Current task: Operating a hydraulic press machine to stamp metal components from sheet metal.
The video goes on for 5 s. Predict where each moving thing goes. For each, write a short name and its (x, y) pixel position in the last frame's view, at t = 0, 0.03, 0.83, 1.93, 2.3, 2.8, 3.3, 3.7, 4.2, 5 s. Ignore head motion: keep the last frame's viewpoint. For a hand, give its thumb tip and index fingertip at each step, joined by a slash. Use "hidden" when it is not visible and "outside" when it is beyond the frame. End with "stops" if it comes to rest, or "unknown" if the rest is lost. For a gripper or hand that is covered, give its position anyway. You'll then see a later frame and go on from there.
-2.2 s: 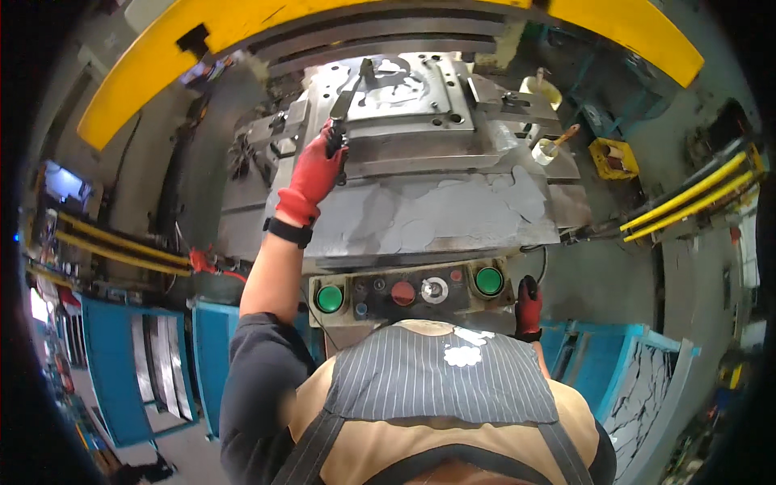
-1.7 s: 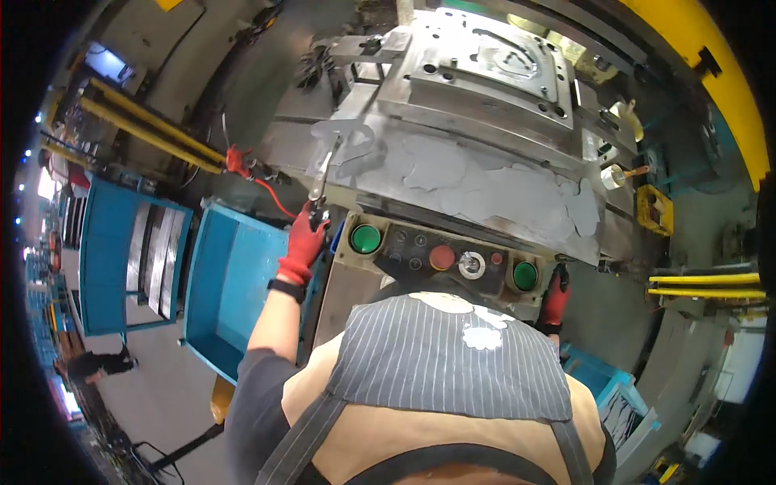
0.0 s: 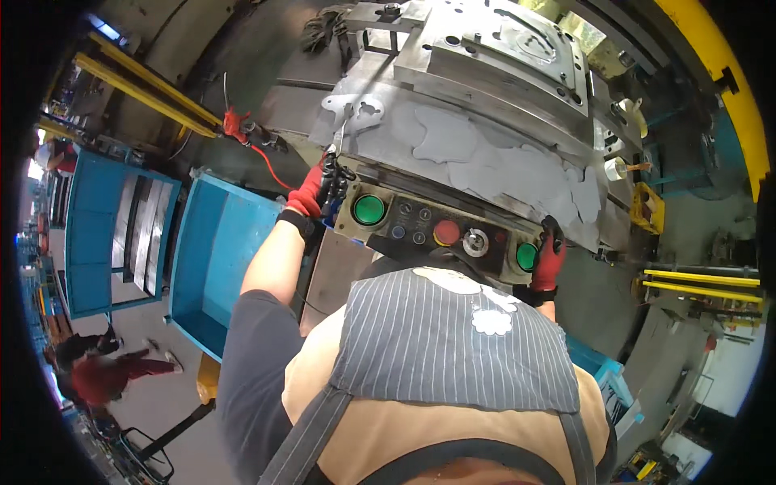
long metal locking pliers: (336, 148) (336, 147) (318, 140) (342, 145) (327, 134) (317, 159) (384, 139) (407, 142) (401, 169) (395, 169)
left hand: (331, 151)/(345, 171) (331, 149)/(346, 171) (315, 148)/(331, 154) (342, 151)/(360, 162) (330, 148)/(342, 156) (330, 187)/(337, 179) (381, 189)/(387, 172) (395, 205)/(388, 170) (396, 209)/(398, 199) (396, 209)/(398, 205)
right hand: (550, 232)/(552, 223) (549, 230)/(551, 221) (543, 234)/(548, 228) (360, 151)/(362, 132) (357, 150)/(359, 131) (518, 192)/(525, 181) (586, 207)/(603, 204) (584, 200)/(606, 193) (577, 204)/(598, 196) (572, 206)/(598, 198)

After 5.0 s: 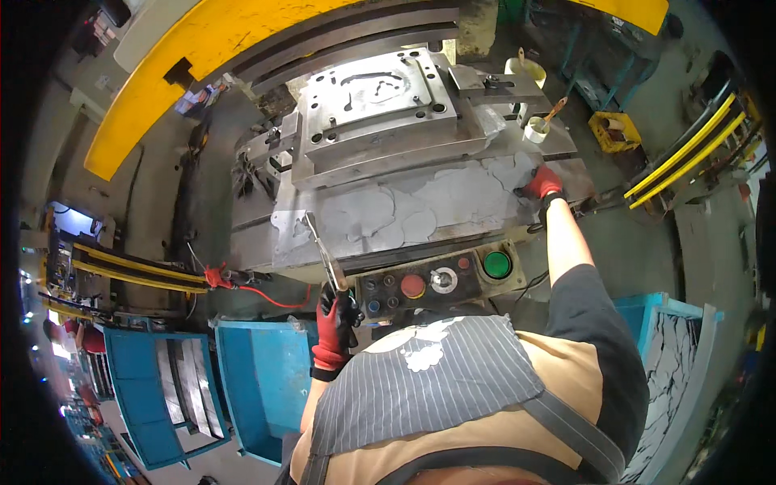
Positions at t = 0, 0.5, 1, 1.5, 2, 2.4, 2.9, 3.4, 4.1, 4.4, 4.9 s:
long metal locking pliers: (329, 263) (340, 246) (348, 240) (320, 261) (303, 280) (293, 277) (320, 266) (315, 268) (321, 266) (319, 261) (306, 272)
flat contoured sheet metal blank: (519, 173) (532, 195) (546, 209) (383, 84) (376, 89) (372, 86) (369, 89) (377, 87) (382, 87) (378, 88) (374, 87)
left hand: (345, 292)/(346, 288) (345, 279)/(345, 271) (349, 280)/(344, 266) (332, 295)/(330, 286) (316, 304)/(317, 304) (310, 302)/(307, 293) (329, 298)/(324, 289) (327, 300)/(325, 295) (334, 298)/(326, 288) (333, 295)/(323, 284) (324, 303)/(317, 293)
right hand: (520, 192)/(542, 166) (529, 213)/(554, 193) (560, 224)/(562, 222) (422, 75)/(417, 72) (385, 83)/(398, 72) (410, 89)/(413, 79) (391, 93)/(404, 84) (395, 92)/(402, 80) (401, 92)/(419, 81) (399, 91)/(415, 72) (399, 94)/(385, 84)

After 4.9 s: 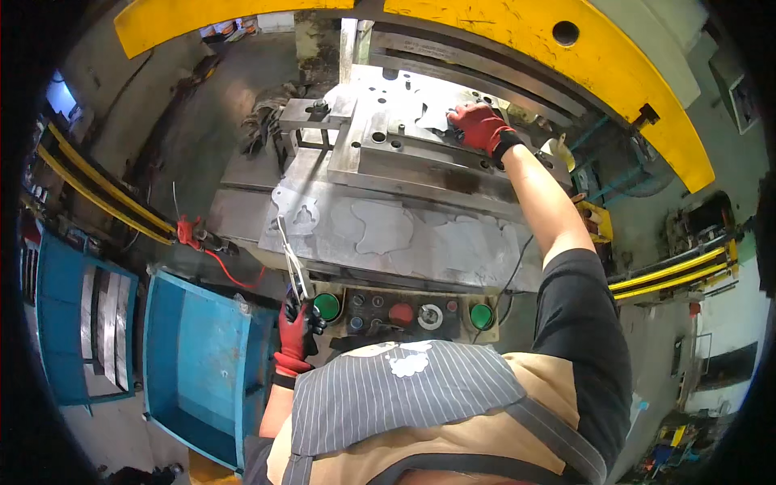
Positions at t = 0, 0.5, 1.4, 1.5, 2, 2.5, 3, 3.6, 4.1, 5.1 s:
long metal locking pliers: (295, 267) (297, 261) (291, 266) (294, 267) (300, 261) (285, 269) (274, 297) (294, 282) (296, 283) (253, 259)
left hand: (306, 306)/(299, 292) (308, 302)/(302, 287) (306, 298)/(303, 289) (306, 298)/(304, 292) (307, 299)/(301, 285) (294, 303)/(290, 295) (290, 308)/(287, 303) (313, 302)/(307, 304) (317, 303)/(312, 305) (274, 293)/(271, 281)
right hand: (462, 132)/(454, 116) (465, 113)/(466, 107) (472, 131)/(481, 117) (467, 124)/(478, 121) (472, 113)/(473, 114) (457, 97)/(460, 105) (550, 323)/(562, 322) (482, 316)/(478, 315) (480, 317)/(479, 316) (509, 323)/(509, 319)

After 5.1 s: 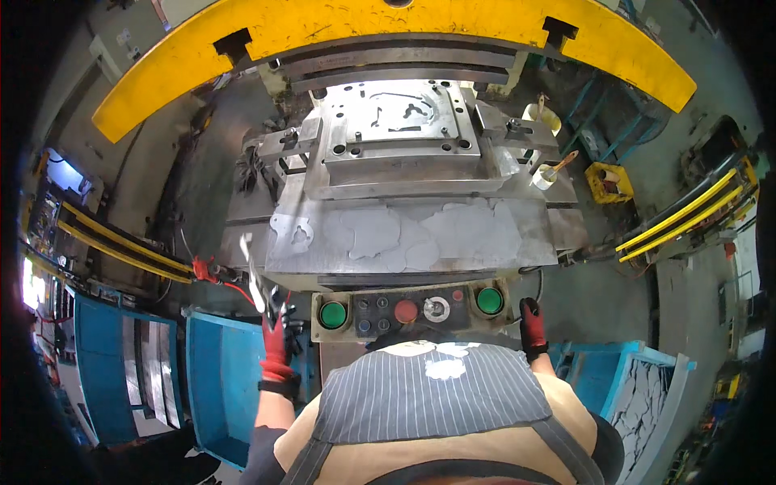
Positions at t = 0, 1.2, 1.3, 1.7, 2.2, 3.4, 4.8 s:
long metal locking pliers: (258, 285) (274, 268) (271, 280) (281, 273) (275, 277) (268, 283) (306, 260)
flat contoured sheet metal blank: (401, 112) (292, 216) (283, 234) (292, 230) (286, 230) stops
left hand: (282, 312)/(279, 302) (291, 303)/(275, 286) (285, 310)/(270, 295) (277, 290)/(289, 293) (274, 283)/(283, 292) (275, 294)/(289, 300) (320, 284)/(328, 279)
right hand: (522, 302)/(523, 297) (521, 297)/(518, 290) (521, 291)/(518, 285) (516, 295)/(513, 288) (520, 301)/(519, 294) (507, 296)/(510, 287) (496, 249)/(506, 220)

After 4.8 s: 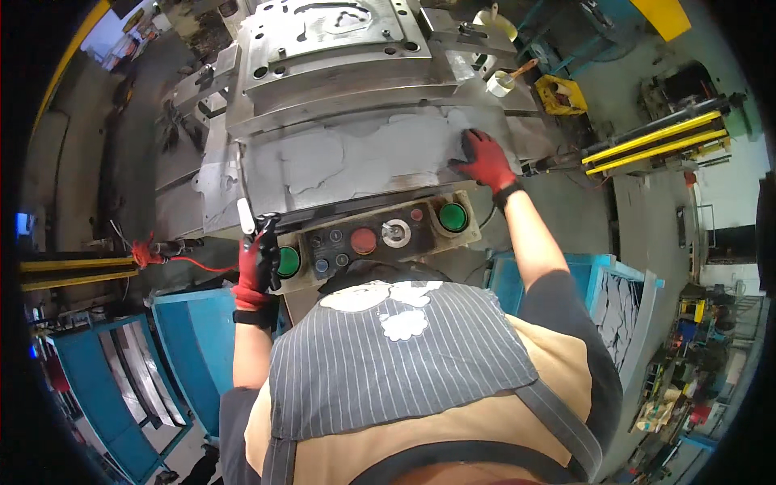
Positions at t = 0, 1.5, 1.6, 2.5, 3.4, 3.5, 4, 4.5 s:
long metal locking pliers: (245, 206) (253, 216) (253, 212) (254, 182) (213, 252) (219, 246) (216, 245) (231, 226)
flat contoured sheet metal blank: hidden (356, 162) (355, 162) (323, 170) (320, 14) (320, 17) (337, 14) (327, 18)
left hand: (266, 230)/(273, 223) (280, 245)/(267, 235) (279, 241)/(268, 231) (301, 219)/(292, 202) (245, 266)/(245, 261) (250, 261)/(250, 257) (250, 258)/(247, 250) (263, 241)/(259, 231)
right hand: (457, 162)/(466, 131) (343, 173)/(316, 122) (344, 173)/(316, 122) (387, 185)/(380, 168) (364, 14)/(371, 15) (362, 19)/(369, 18) (375, 9)/(378, 15) (359, 16)/(370, 14)

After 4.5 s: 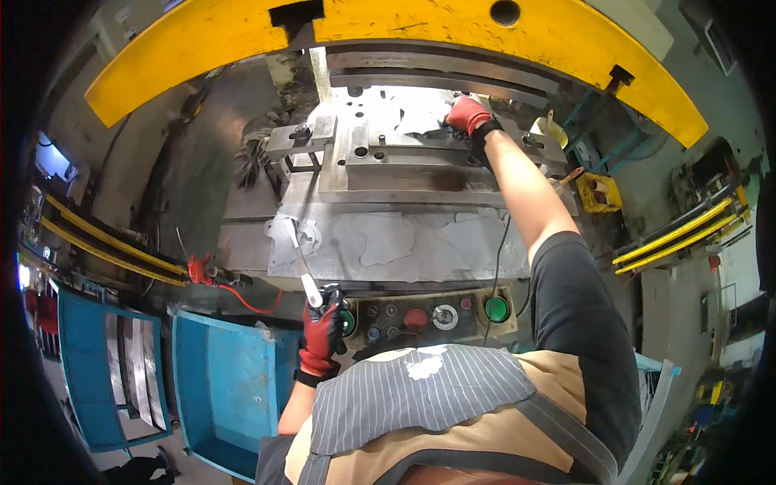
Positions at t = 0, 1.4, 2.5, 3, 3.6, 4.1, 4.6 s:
long metal locking pliers: (308, 279) (312, 309) (263, 297) (399, 138) (403, 136) (419, 126) (292, 259)
flat contoured sheet metal blank: (423, 115) (434, 120) (434, 120) (434, 120) (439, 122) (437, 111) (309, 228)
left hand: (336, 300)/(333, 290) (336, 323)/(326, 329) (292, 315)/(287, 305) (400, 155)/(393, 149) (411, 153)/(405, 147) (428, 148)/(418, 141) (303, 292)/(304, 283)
right hand: (445, 116)/(452, 115) (496, 310)/(495, 303) (521, 310)/(525, 305) (521, 302)/(525, 294) (516, 311)/(519, 305) (520, 308)/(523, 300) (522, 305)/(521, 297)

